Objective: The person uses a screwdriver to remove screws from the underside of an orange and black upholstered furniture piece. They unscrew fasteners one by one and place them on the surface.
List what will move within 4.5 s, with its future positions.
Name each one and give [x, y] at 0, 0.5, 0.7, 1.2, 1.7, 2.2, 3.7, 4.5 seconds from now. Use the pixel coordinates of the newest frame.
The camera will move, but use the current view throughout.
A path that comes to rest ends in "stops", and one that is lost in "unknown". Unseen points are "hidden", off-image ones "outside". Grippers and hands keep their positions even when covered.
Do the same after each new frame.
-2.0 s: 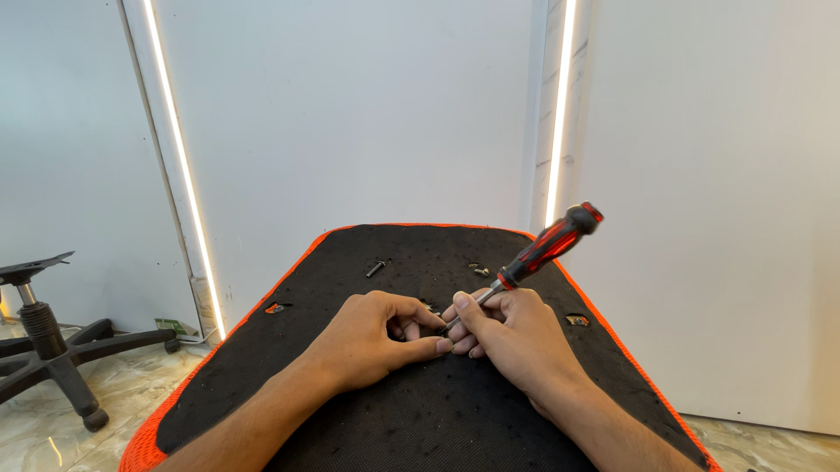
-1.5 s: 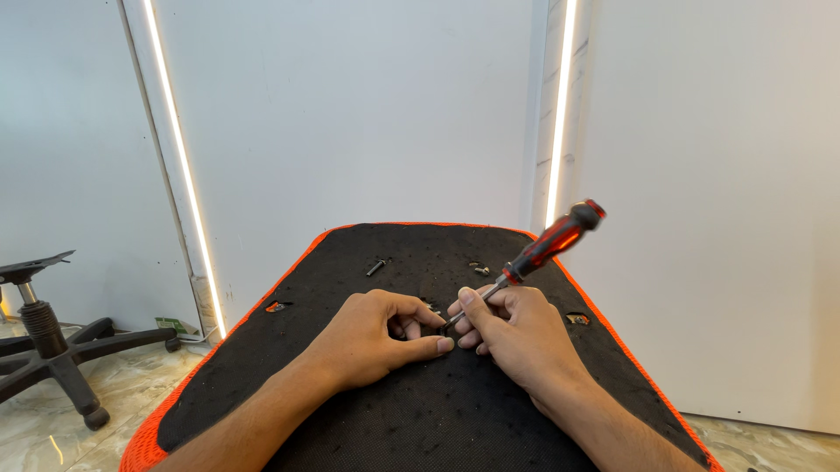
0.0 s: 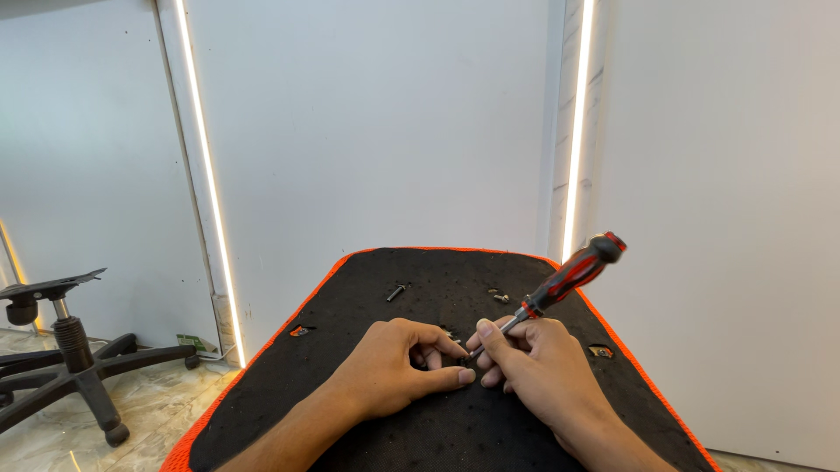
red and black screwdriver: [547, 295] [549, 295] [534, 285] [535, 288] [541, 297] [530, 288] [525, 286] [532, 296]

